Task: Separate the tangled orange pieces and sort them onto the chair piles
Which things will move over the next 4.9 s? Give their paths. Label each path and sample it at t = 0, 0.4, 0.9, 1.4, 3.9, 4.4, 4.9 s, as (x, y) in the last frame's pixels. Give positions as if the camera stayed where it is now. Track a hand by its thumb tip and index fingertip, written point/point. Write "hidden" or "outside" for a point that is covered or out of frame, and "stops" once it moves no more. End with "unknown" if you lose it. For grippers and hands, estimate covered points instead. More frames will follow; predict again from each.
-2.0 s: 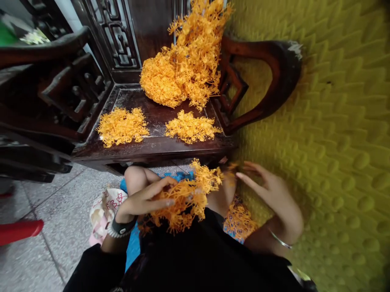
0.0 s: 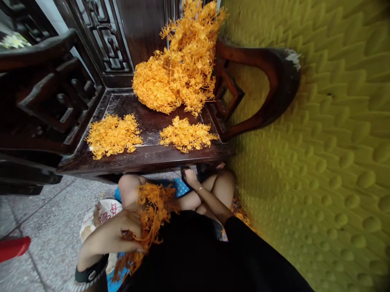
tangled orange plastic branches: (149, 219) (152, 219) (158, 230) (171, 227) (188, 229) (232, 199) (215, 197)
left hand: (145, 250)/(134, 248) (140, 240)/(138, 239) (165, 204)/(164, 210) (168, 218)/(156, 222) unknown
right hand: (176, 175)/(176, 170) (204, 143)/(201, 140) (187, 170)/(182, 160) (186, 227)/(202, 227) (348, 203)/(344, 202) (374, 204)/(339, 190) (252, 178)/(241, 172)

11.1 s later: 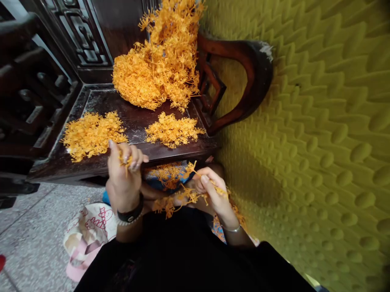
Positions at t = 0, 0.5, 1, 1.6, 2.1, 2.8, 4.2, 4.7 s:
tangled orange plastic branches: (186, 195) (182, 188) (177, 183) (177, 189) (177, 205) hidden (158, 197) (161, 192)
small bunch of orange sprigs: (126, 161) (154, 159) (158, 179) (159, 182) (160, 185) (165, 186) hidden hidden
left hand: (110, 137)/(123, 162) (145, 149)/(154, 154) (167, 171)/(170, 168) (175, 180)/(172, 195) (164, 172)/(161, 192) (177, 183)/(173, 196) (141, 175)/(142, 187) (149, 167)/(154, 174)
right hand: (203, 177)/(195, 181) (187, 174)/(188, 174) (176, 170)/(176, 181) (179, 181)/(187, 193) (199, 181)/(202, 200) (268, 212)/(261, 209) (219, 219)/(220, 216) (217, 219)/(224, 224)

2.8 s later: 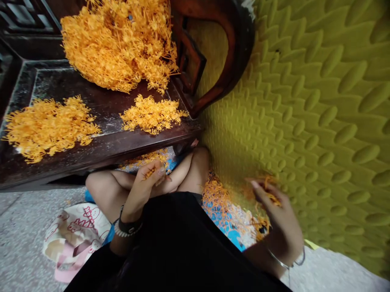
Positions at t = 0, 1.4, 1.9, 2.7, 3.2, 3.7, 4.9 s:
tangled orange plastic branches: hidden (144, 184) (147, 179) (159, 163) (163, 166) (195, 151) (176, 190)
small bunch of orange sprigs: (150, 172) hidden hidden hidden hidden (7, 221) outside
left hand: (163, 167)/(160, 181) (119, 164)/(124, 177) (129, 155)/(136, 162) (140, 150)/(154, 157) (154, 156)/(153, 170) (60, 192)/(78, 207) outside/(55, 215)
right hand: (249, 181)/(243, 180) (207, 195)/(208, 192) (205, 195)/(211, 198) (161, 152)/(159, 154) (154, 154)/(164, 165) (203, 138)/(204, 134) (195, 179)/(205, 187)

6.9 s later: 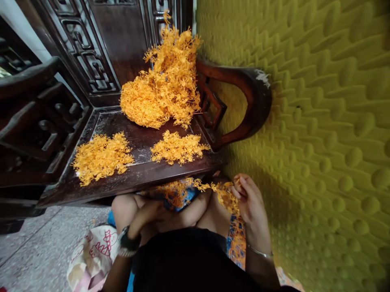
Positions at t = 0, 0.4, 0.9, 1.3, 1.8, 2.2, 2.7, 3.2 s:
tangled orange plastic branches: (219, 193) (220, 194) (226, 197) (222, 203) (190, 216) (174, 227) (175, 224) (212, 247)
small bunch of orange sprigs: hidden (163, 144) (177, 149) hidden hidden hidden hidden hidden
left hand: (169, 206)/(163, 207) (169, 143)/(164, 143) (178, 158)/(179, 145) (191, 216)/(192, 210) (183, 222)/(183, 214) (171, 237)/(164, 189) (164, 198)/(162, 213) outside/(49, 226)
right hand: (239, 176)/(235, 178) (246, 169)/(241, 172) (255, 160)/(253, 167) (268, 162)/(262, 171) (254, 195)/(251, 170) (181, 214)/(173, 213) (176, 208)/(177, 224) (222, 197)/(232, 225)

